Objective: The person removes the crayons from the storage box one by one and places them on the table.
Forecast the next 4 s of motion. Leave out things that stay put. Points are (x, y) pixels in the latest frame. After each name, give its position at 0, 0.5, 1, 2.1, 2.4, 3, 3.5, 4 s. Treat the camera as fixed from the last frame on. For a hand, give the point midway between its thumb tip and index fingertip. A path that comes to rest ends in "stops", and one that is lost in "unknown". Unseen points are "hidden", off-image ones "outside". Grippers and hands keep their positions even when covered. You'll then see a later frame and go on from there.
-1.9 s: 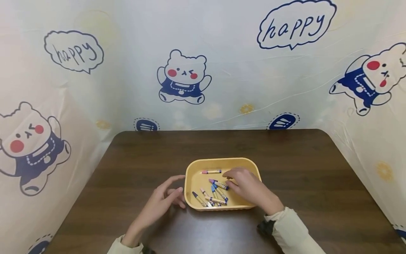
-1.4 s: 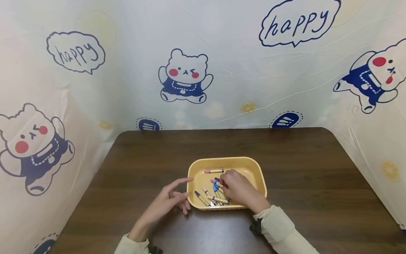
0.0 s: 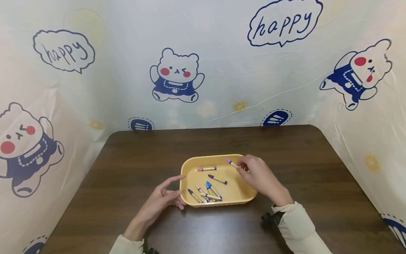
light purple crayon: (233, 164) (261, 158) (267, 179) stops
right hand: (231, 170) (259, 166) (265, 183) (263, 184) (263, 185) (246, 174) (218, 173) (212, 181)

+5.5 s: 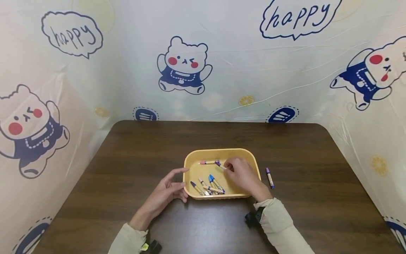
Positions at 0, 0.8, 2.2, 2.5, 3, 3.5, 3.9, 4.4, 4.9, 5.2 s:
dark purple crayon: (221, 166) (241, 162) (275, 175) (274, 175) (274, 176) (275, 177) (273, 178) stops
right hand: (219, 170) (237, 167) (270, 177) (269, 178) (268, 180) (268, 180) (269, 180) (271, 180) (272, 172) (256, 164)

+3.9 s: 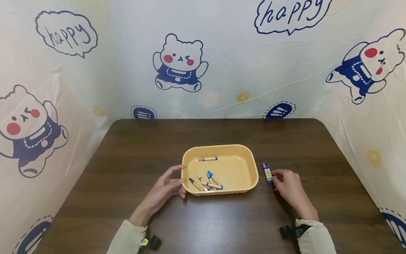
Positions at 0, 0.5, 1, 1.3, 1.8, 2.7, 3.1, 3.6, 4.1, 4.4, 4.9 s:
white crayon: (213, 186) (213, 186) (213, 186) (213, 186) (213, 186) (211, 183) (212, 182) (211, 180) (212, 180) (213, 174) (220, 166)
right hand: (267, 176) (269, 175) (269, 167) (253, 159) (220, 166) (207, 185) (207, 181) (207, 182) (208, 182) (209, 176) (216, 168)

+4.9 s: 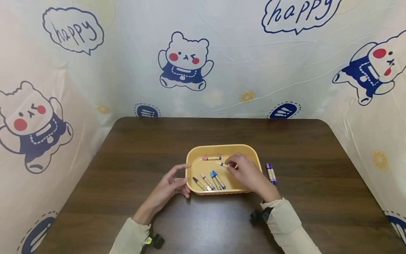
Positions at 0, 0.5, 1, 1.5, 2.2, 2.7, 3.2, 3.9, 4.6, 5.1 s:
white crayon: (225, 165) (241, 163) (272, 162) (278, 168) (276, 172) stops
right hand: (220, 168) (238, 167) (269, 167) (275, 171) (273, 173) (272, 174) (273, 173) (275, 172) (279, 171) (255, 161)

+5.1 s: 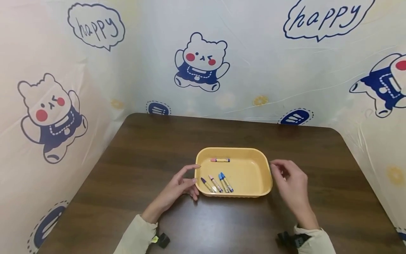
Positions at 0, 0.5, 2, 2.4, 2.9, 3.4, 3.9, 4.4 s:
pink crayon: (220, 159) (220, 159) (225, 165) (228, 160) (236, 157) (263, 160) (289, 166) (292, 176)
right hand: (267, 166) (215, 162) (224, 168) (227, 163) (233, 160) (261, 165) (286, 172) (288, 180)

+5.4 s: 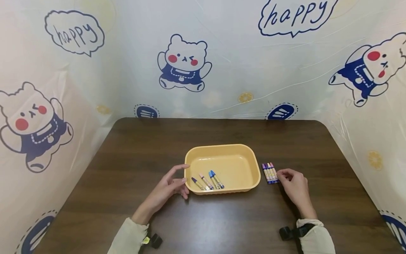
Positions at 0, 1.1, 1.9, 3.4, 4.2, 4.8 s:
bright blue crayon: (218, 179) (218, 179) (218, 179) (213, 170) (245, 149) (283, 163)
right hand: (273, 173) (261, 166) (214, 171) (210, 172) (242, 153) (278, 164)

